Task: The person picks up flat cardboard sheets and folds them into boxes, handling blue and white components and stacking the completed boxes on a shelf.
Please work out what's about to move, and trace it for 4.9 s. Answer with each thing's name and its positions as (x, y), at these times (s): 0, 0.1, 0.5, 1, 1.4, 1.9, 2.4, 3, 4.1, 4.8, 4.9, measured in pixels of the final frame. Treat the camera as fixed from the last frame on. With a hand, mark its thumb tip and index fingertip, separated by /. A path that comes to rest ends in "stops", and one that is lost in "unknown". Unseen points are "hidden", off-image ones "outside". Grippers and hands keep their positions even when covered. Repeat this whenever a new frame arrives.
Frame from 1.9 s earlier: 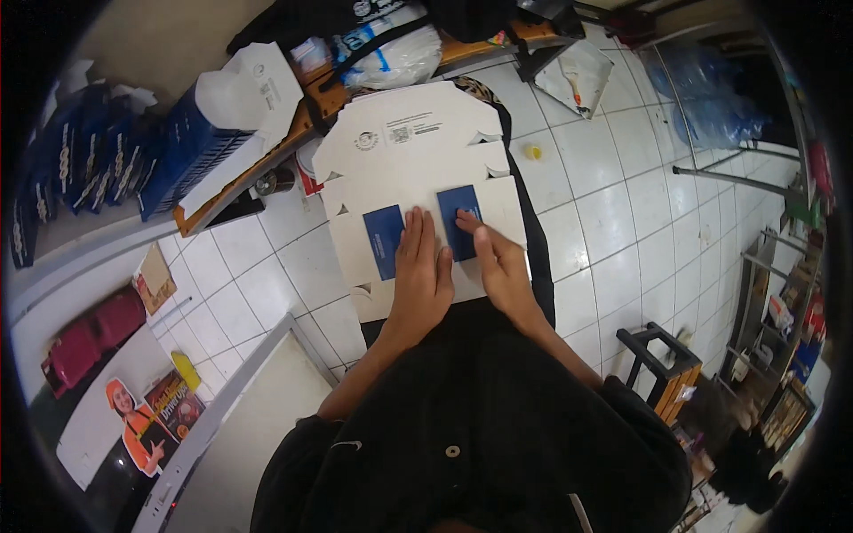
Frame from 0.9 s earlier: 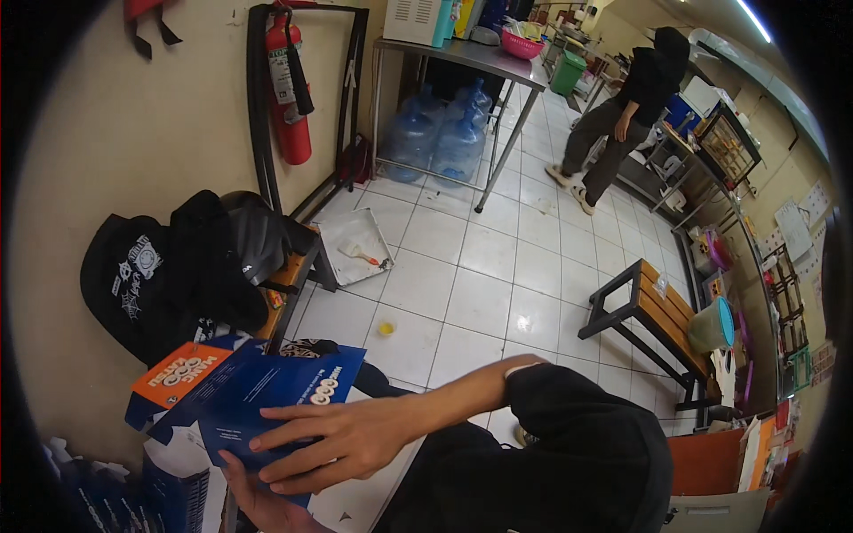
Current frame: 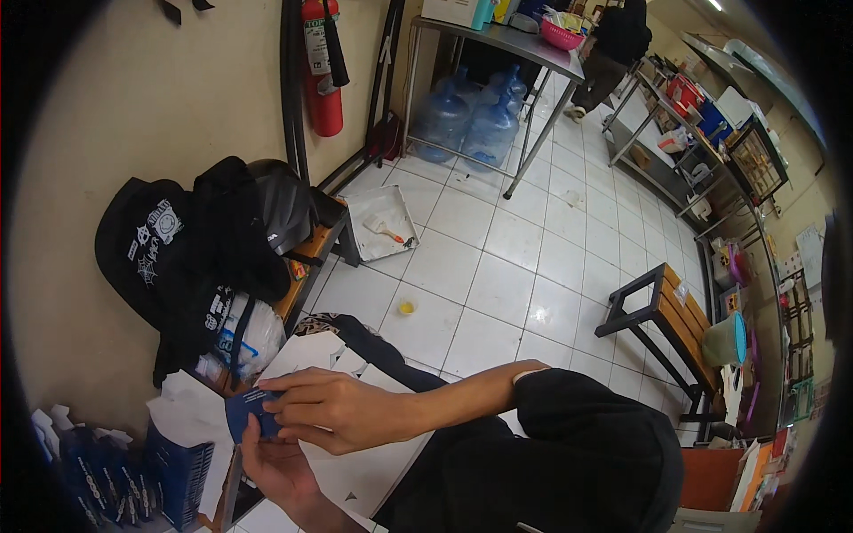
blue and white cardboard box: (247, 413) (238, 413) (240, 393) (268, 458) (273, 466) (263, 432) (282, 466) (272, 470) (274, 458) hidden hidden
left hand: (242, 420)/(253, 403) (240, 419)/(250, 401) (260, 437)/(253, 413) (299, 476)/(293, 474) (307, 473)/(299, 468) (271, 498)/(231, 460) (316, 458)/(319, 443) (276, 474)/(250, 464) (338, 476)/(296, 457) unknown
right hand: (293, 435)/(283, 421) (296, 440)/(287, 427) (293, 444)/(282, 429) (292, 422)/(276, 398) (319, 456)/(296, 440) (336, 352)/(301, 335) (302, 447)/(281, 437) (309, 440)/(287, 430) (316, 447)/(292, 418) (322, 363)/(312, 343) (326, 364)/(316, 344)

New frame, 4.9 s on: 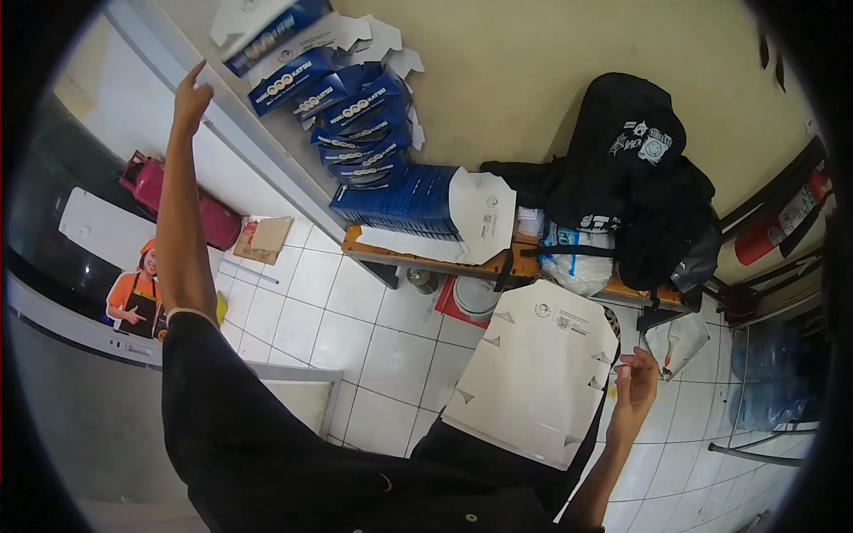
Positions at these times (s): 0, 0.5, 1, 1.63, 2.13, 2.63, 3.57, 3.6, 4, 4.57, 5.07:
blue and white cardboard box: (271, 32) (310, 67) stops
blue and white cardboard box: (533, 370) (533, 370) (550, 368) (567, 372) (575, 361) (623, 321) (584, 362) (582, 364) (545, 361) (614, 335) (573, 368)
left hand: (215, 83)/(207, 65) (466, 350)/(449, 331) (509, 403)/(491, 360) (546, 418)/(550, 386) (549, 352)/(557, 347) (600, 317)/(604, 300) (500, 374)/(501, 364) (505, 376)/(505, 366) (510, 377)/(513, 369) (488, 283)/(491, 222) (507, 390)/(512, 388)
right hand: (626, 366)/(634, 350) (573, 406)/(606, 394) (544, 411)/(587, 396) (557, 409)/(545, 408) (610, 432)/(619, 388) (622, 398)/(620, 374) (587, 362)/(608, 342) (587, 363)/(605, 343) (547, 378)/(558, 365) (618, 388)/(651, 330) (535, 401)/(557, 346)

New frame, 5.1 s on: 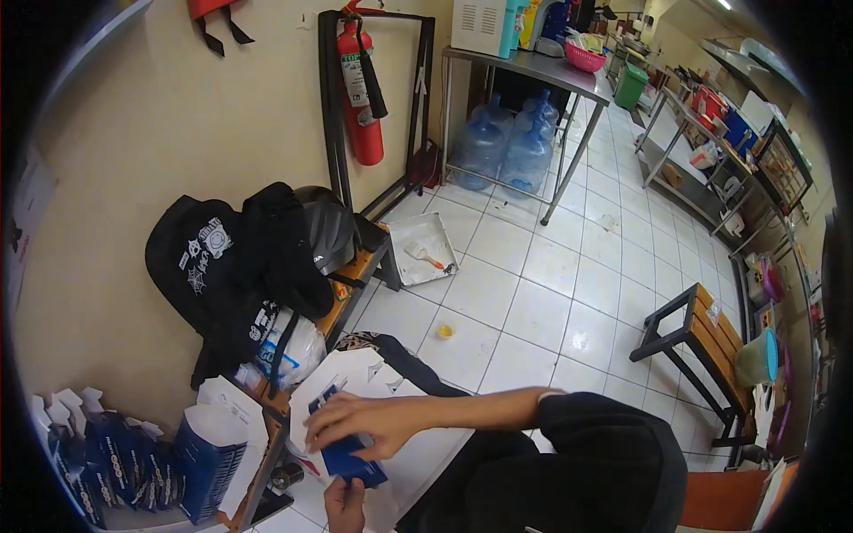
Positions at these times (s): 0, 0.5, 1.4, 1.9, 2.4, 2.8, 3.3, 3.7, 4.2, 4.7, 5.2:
blue and white cardboard box: (336, 437) (337, 451) (303, 474) (298, 446) (311, 463) (308, 463) (244, 440) (185, 492) hidden hidden hidden
left hand: (360, 480)/(363, 473) (351, 484)/(347, 466) (318, 483)/(315, 480) (295, 474)/(283, 459) (318, 472)/(299, 462) (344, 487)/(302, 470) (319, 505)/(262, 493) outside unknown
right hand: (361, 474)/(309, 447) (350, 476)/(330, 460) (345, 471)/(322, 467) (334, 442)/(324, 441) (336, 466)/(326, 462) (331, 474)/(312, 455) (327, 453)/(322, 419) (295, 494)/(255, 431) (342, 444)/(319, 405) (380, 405)/(371, 373) (410, 421)/(420, 378)

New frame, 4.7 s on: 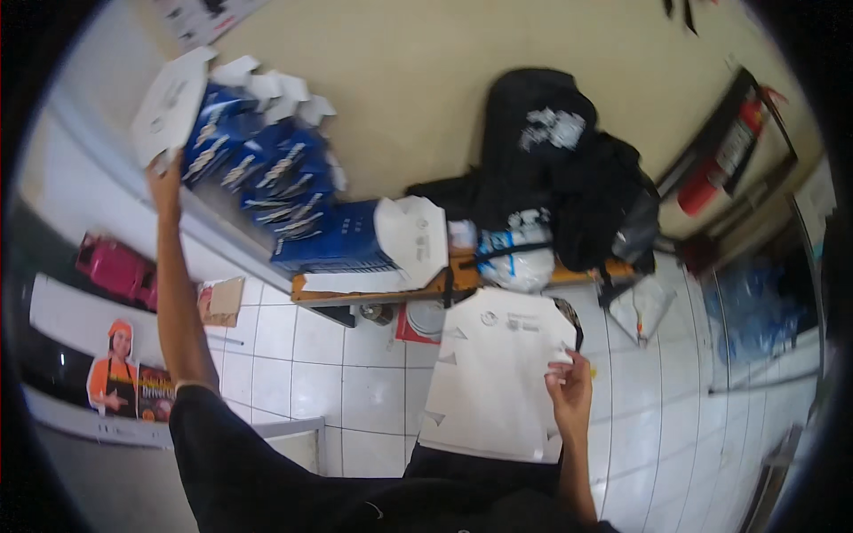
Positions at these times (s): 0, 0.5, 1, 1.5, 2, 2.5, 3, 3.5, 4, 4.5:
blue and white cardboard box: (180, 113) (209, 137) stops
blue and white cardboard box: (496, 376) (496, 376) (501, 375) (502, 367) (500, 364) (510, 366) (534, 288) (502, 301) (493, 296) (500, 367)
left hand: (180, 154)/(162, 161) (460, 398)/(432, 375) (483, 415)/(463, 382) (492, 417)/(479, 381) (504, 393)/(491, 357) (532, 387)/(528, 373) (515, 309)/(523, 295) (514, 320)/(514, 306) (511, 320)/(517, 306) (454, 390)/(448, 382)
right hand: (548, 375)/(568, 348) (535, 403)/(576, 386) (499, 415)/(544, 387) (500, 399)/(524, 379) (521, 393)/(523, 384) (574, 386)/(549, 389) (545, 394)/(547, 364) (551, 377)/(546, 353) (539, 360)/(547, 338) (532, 377)/(551, 354)

